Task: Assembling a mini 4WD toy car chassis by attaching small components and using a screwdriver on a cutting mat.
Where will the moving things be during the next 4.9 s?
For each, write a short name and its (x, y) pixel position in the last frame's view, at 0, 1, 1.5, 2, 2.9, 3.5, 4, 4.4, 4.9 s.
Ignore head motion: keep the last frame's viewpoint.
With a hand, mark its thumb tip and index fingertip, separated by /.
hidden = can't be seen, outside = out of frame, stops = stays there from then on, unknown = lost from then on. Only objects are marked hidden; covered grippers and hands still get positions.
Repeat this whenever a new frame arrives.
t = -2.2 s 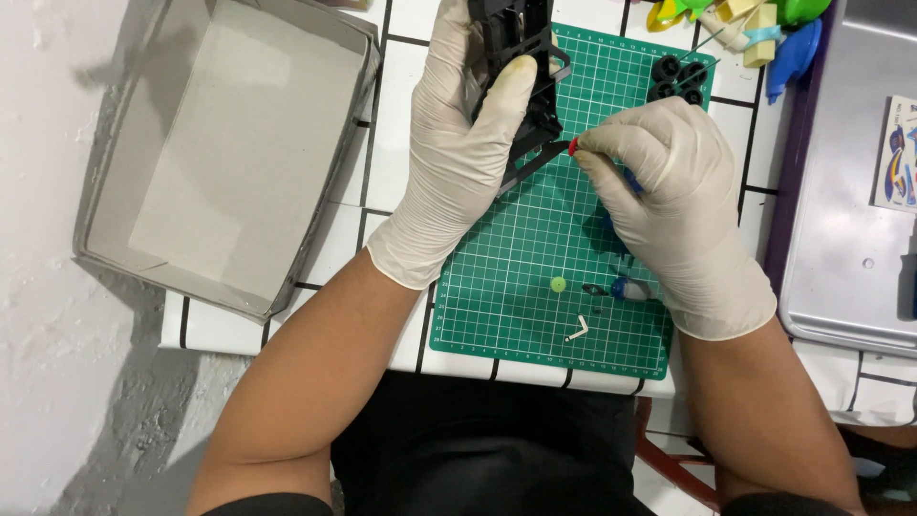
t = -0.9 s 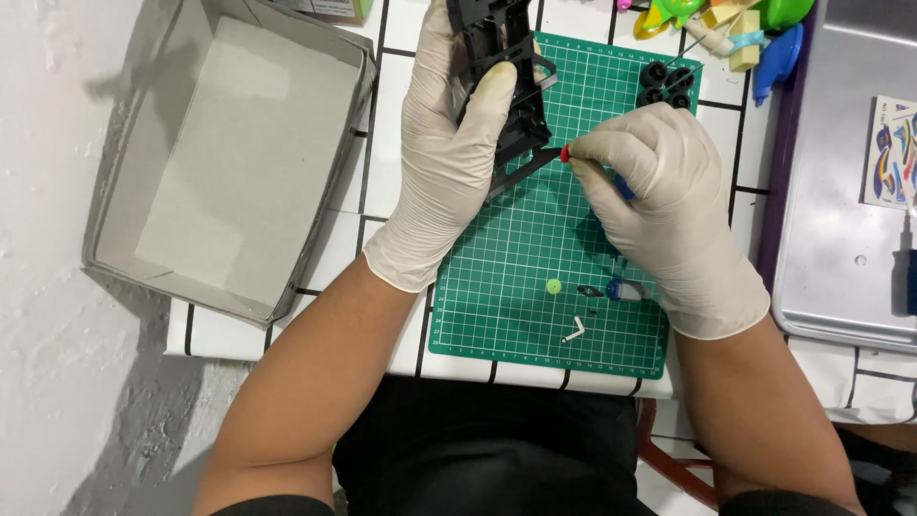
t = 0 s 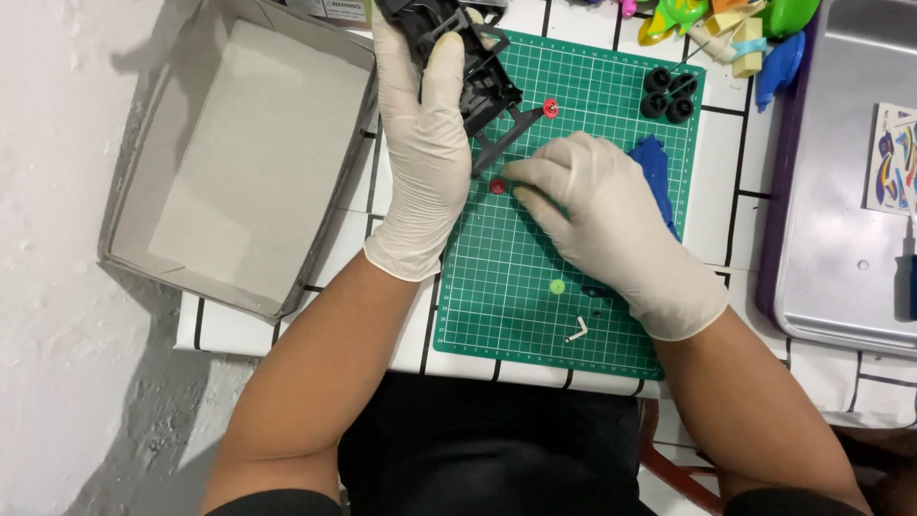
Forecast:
black toy car chassis: (458, 50) (480, 30) (492, 36) (495, 37) (486, 32) (490, 36) (490, 34) (456, 11) (462, 16)
red guide roller: (550, 107) (591, 47) (602, 57) (606, 59) (599, 54) (603, 59) (603, 56) (574, 24) (578, 33)
red guide roller: (497, 185) (550, 158) (542, 150) (540, 149) (532, 144) (534, 148) (534, 145) (514, 125) (516, 128)
left hand: (446, 40)/outside (470, 48)/(450, 0) (486, 52)/(466, 1) (488, 52)/outside (476, 47)/outside (478, 51)/(458, 0) (479, 48)/(463, 4) (440, 31)/(429, 8) (446, 32)/outside
right hand: (517, 188)/(507, 170) (550, 166)/(548, 145) (540, 157)/(545, 146) (540, 155)/(539, 138) (537, 157)/(534, 127) (522, 154)/(544, 142) (529, 148)/(538, 139) (513, 196)/(513, 185) (480, 221)/(480, 217)

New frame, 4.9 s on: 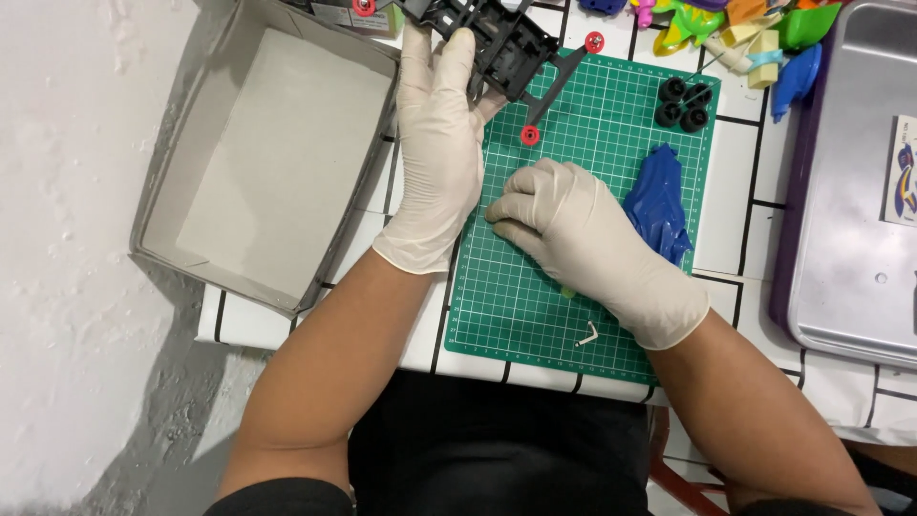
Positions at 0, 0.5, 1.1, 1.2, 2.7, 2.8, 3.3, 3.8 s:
black toy car chassis: (480, 26) (489, 31) (502, 26) (502, 28) (513, 33) stops
red guide roller: (593, 43) (602, 51) (627, 27) (625, 32) (640, 42) stops
red guide roller: (530, 135) (529, 137) (570, 134) (567, 135) (569, 148) stops
left hand: (465, 41)/outside (475, 41)/outside (504, 57)/(450, 20) (506, 65)/(430, 29) (519, 70)/(467, 15) stops
right hand: (493, 224)/(492, 221) (510, 215)/(515, 213) (600, 138)/(605, 137) (597, 138)/(600, 135) (581, 141)/(580, 141) (580, 141)/(582, 141) (576, 140)/(576, 141) (570, 139)/(574, 142)

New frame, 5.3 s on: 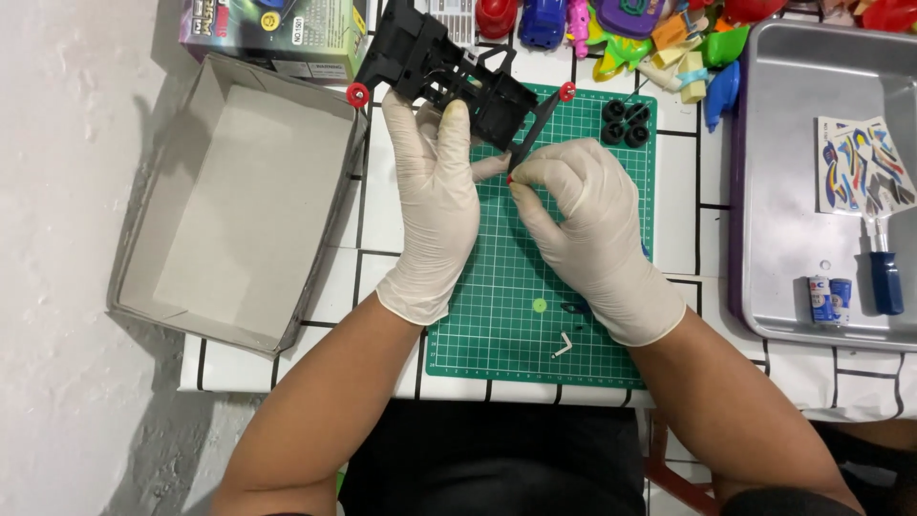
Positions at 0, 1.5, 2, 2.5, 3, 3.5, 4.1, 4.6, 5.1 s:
black toy car chassis: (456, 82) (526, 181) (540, 194) (527, 200) (532, 216) (541, 225) (543, 229) stops
red guide roller: (567, 90) (543, 253) (563, 272) stops
red guide roller: (512, 179) hidden (491, 267) stops
blue-handled screwdriver: (884, 269) (884, 269) (891, 266) (898, 263) (771, 142) (623, 102) (616, 103) (613, 103) (609, 103)
left hand: (457, 112)/(410, 71) (513, 179)/(502, 154) (527, 189)/(523, 154) (503, 209)/(510, 191) (563, 160)/(548, 124) (561, 135)/(552, 134) (560, 134)/(557, 133) stops
right hand: (519, 174)/(522, 179) (666, 140)/(668, 125) (916, 256)/(913, 241) (901, 289)/(906, 273) (738, 146)/(757, 118) (626, 110)/(636, 59) (620, 112)/(630, 64) (614, 106)/(634, 55) (613, 109)/(626, 57)

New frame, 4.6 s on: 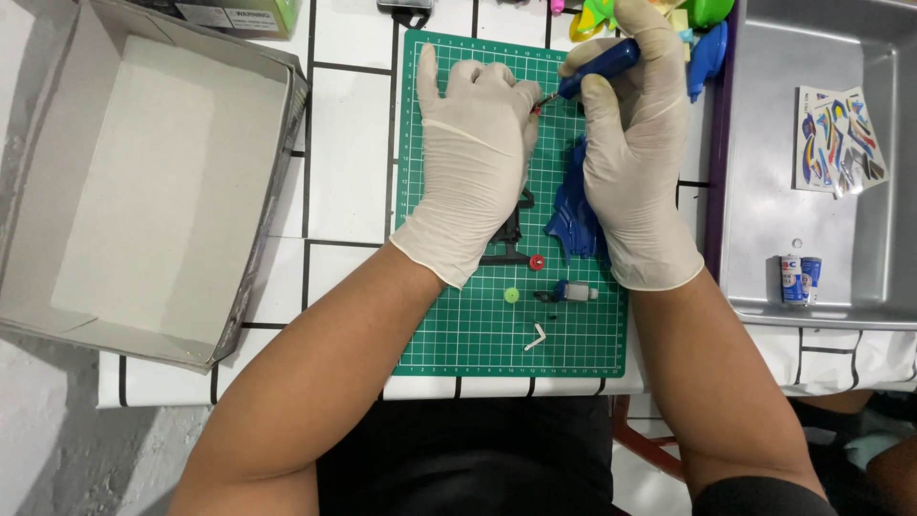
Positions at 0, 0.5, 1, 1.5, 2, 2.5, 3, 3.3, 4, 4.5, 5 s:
black toy car chassis: (513, 214) (512, 216) (511, 218) (510, 218) (509, 207) (496, 189) (494, 189) (494, 190) (493, 190) (492, 190) (488, 233)
blue-handled screwdriver: (595, 72) (589, 73) (587, 77) (607, 76) (613, 256) (575, 264) (573, 262) (572, 271) (575, 272) (578, 275) (672, 253)
left hand: (531, 104)/(534, 97) (531, 102)/(535, 98) (534, 106)/(531, 102) (531, 109)/(529, 100) (534, 214)/(561, 109) (522, 256)/(564, 158) (524, 260)/(561, 158) (525, 262)/(560, 157) (522, 262)/(561, 155) (523, 262)/(561, 155) (518, 178)/(555, 134)
right hand: (595, 75)/(621, 12) (593, 78)/(612, 15) (593, 84)/(610, 6) (600, 73)/(632, 19) (618, 252)/(647, 211) (586, 264)/(600, 223) (585, 262)/(598, 225) (579, 268)/(600, 242) (589, 275)/(616, 251) (581, 273)/(612, 247) (678, 224)/(743, 194)

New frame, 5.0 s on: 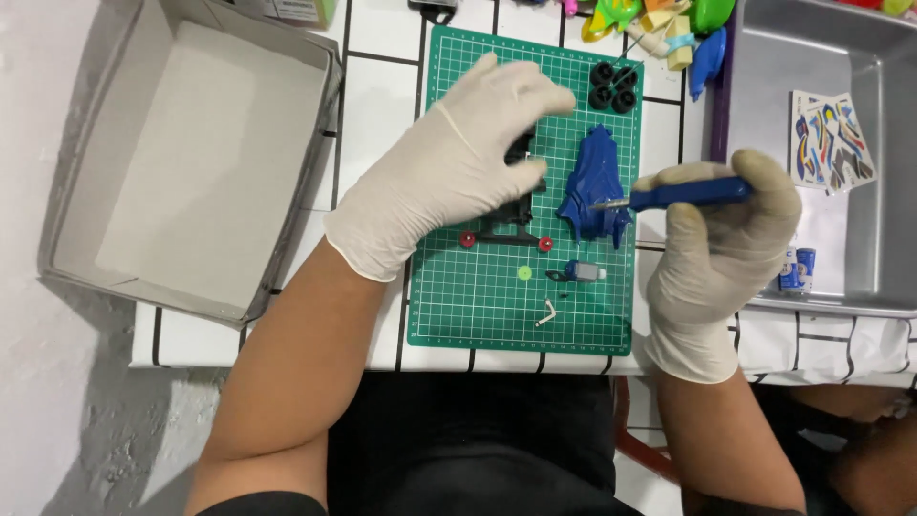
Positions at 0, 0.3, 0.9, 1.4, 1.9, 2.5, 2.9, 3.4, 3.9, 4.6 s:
black toy car chassis: (513, 193) (502, 177) (499, 171) (498, 170) (498, 171) (500, 170) (501, 172) (502, 172) (496, 168) (489, 168)
blue-handled screwdriver: (681, 193) (611, 57) (500, 51) (499, 56) (501, 59) (499, 58) (498, 58) (499, 62) (557, 78) (491, 219)
left hand: (536, 157)/(570, 118) (457, 85)/(447, 54) (476, 109)/(469, 94) (478, 105)/(470, 97) (474, 109)/(471, 88) (476, 107)/(474, 92) (477, 108)/(474, 92) (476, 107)/(475, 91) (475, 107)/(471, 41) (493, 223)/(485, 68)
right hand: (683, 193)/(741, 161) (609, 57)/outside (510, 59)/(501, 5) (505, 58)/(501, 13) (507, 60)/(498, 22) (509, 62)/(500, 22) (506, 63)/(497, 32) (496, 64)/(493, 21) (563, 74)/(575, 21) (495, 225)/(488, 185)

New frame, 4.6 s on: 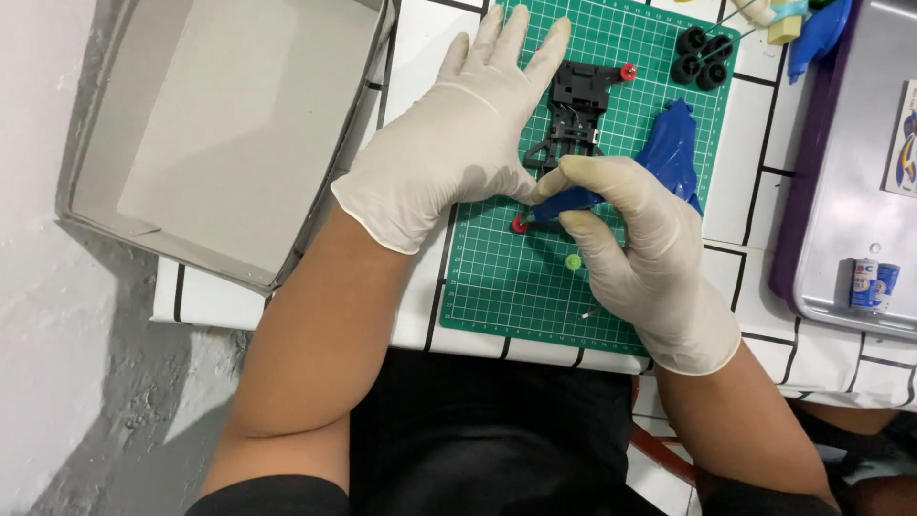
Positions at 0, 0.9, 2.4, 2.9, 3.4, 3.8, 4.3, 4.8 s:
black toy car chassis: (572, 143) (569, 146) (574, 137) (578, 137) (577, 137) (579, 136) (585, 155) (582, 162)
red guide roller: (519, 224) (519, 224) (519, 224) (519, 224) (519, 224) (519, 224) (554, 238) (541, 242)
blue-handled screwdriver: (565, 204) (560, 205) (530, 205) (542, 211) (544, 212) (552, 212) (684, 177) outside
left hand: (547, 204)/(564, 21) (521, 197)/(569, 34) (499, 181)/(589, 68) (525, 198)/(589, 67) (524, 190)/(587, 67) (526, 194)/(589, 68) (557, 200)/(598, 62) (578, 195)/(604, 78)
right hand: (568, 210)/(567, 164) (566, 214)/(565, 169) (521, 213)/(519, 165) (529, 212)/(533, 178) (540, 220)/(540, 179) (534, 214)/(543, 181) (678, 178)/(746, 116) outside

